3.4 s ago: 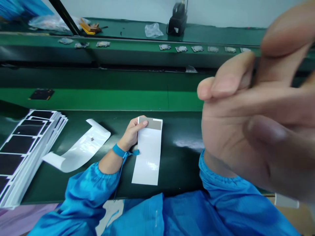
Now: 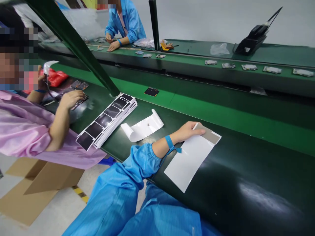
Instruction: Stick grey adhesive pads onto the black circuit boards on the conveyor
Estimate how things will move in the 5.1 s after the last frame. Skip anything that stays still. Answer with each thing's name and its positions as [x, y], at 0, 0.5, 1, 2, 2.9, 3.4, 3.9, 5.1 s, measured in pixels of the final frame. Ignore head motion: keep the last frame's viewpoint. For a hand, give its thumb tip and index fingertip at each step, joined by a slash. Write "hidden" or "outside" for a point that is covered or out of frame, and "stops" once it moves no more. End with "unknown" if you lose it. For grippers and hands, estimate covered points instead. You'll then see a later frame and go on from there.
white backing sheet with grey adhesive pads: [193, 156] [195, 153] [194, 153] [191, 150] [191, 153] hidden hidden [187, 156]
left hand: [209, 132]/[200, 133] [208, 136]/[204, 133] [209, 136]/[203, 134] [205, 130]/[194, 126] [206, 132]/[195, 129] unknown

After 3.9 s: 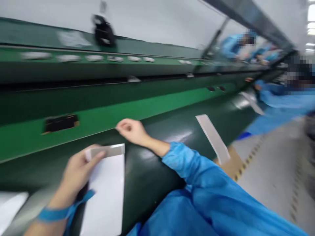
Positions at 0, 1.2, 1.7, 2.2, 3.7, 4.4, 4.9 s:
white backing sheet with grey adhesive pads: hidden [95, 206] [94, 207] [94, 206] [100, 199] [99, 203] [96, 207]
right hand: [115, 129]/[118, 129] [75, 127]/[76, 129] [88, 124]/[87, 126] [98, 122]/[97, 122] [116, 148]/[116, 150] [116, 150]/[109, 146] [97, 133]/[99, 118]

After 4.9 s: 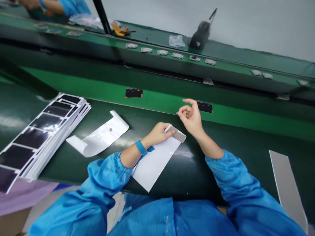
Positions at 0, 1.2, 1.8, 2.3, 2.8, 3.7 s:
left hand: [176, 133]/[171, 136] [169, 140]/[168, 142] [170, 141]/[170, 142] [169, 140]/[168, 141] [173, 134]/[166, 138] [170, 128]/[163, 131]
right hand: [177, 113]/[182, 103] [142, 100]/[138, 91] [149, 102]/[144, 93] [155, 102]/[150, 90] [176, 112]/[176, 101] [174, 112]/[173, 95]

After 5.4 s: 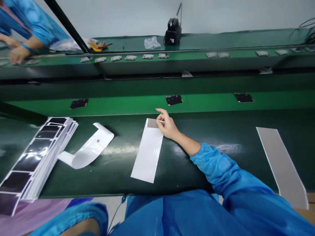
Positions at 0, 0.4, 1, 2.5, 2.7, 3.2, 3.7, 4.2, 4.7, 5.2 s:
white backing sheet with grey adhesive pads: [149, 150] [149, 150] [149, 150] [148, 161] [149, 162] [149, 165] [149, 166] [149, 164] [147, 165] [150, 153]
curled glossy white liner: [90, 149] [90, 149] [83, 149] [79, 157] stops
right hand: [158, 121]/[156, 110] [158, 121]/[156, 110] [158, 123]/[157, 112] [118, 113]/[107, 106] [120, 110]/[112, 102] [107, 108]/[106, 108] [113, 109]/[112, 109] [118, 108]/[117, 108] [126, 109]/[125, 106] [130, 123]/[133, 127]

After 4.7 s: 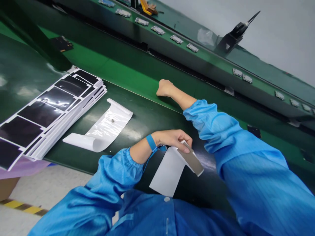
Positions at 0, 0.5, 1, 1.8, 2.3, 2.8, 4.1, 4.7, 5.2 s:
white backing sheet with grey adhesive pads: [173, 168] [171, 153] [173, 148] [172, 153] [173, 155] [171, 155] [166, 154] [166, 155] [168, 165]
left hand: [193, 157]/[188, 151] [189, 127]/[184, 126] [182, 128]/[180, 128] [190, 128]/[183, 127] [189, 130]/[185, 129] [188, 128]/[186, 128] [188, 127]/[179, 133] [189, 128]/[180, 134] [194, 142]/[190, 145]
right hand: [159, 96]/[160, 92] [180, 121]/[181, 125] [150, 159]/[149, 159] [202, 125]/[196, 128] [201, 126]/[194, 126] [193, 129]/[190, 131] [194, 129]/[193, 129] [195, 129]/[193, 124] [191, 107]/[200, 97]

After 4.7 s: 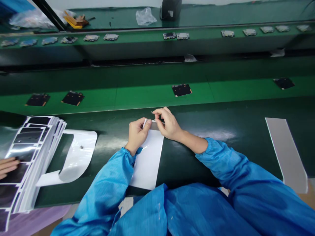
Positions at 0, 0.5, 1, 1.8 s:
white backing sheet with grey adhesive pads: [149, 155] [150, 164] [156, 166] [163, 168]
left hand: [151, 121]/[147, 130] [162, 132]/[162, 136] unknown
right hand: [157, 119]/[153, 116] [142, 100]/[145, 85] [79, 99]/[76, 88] [94, 97]/[91, 90]

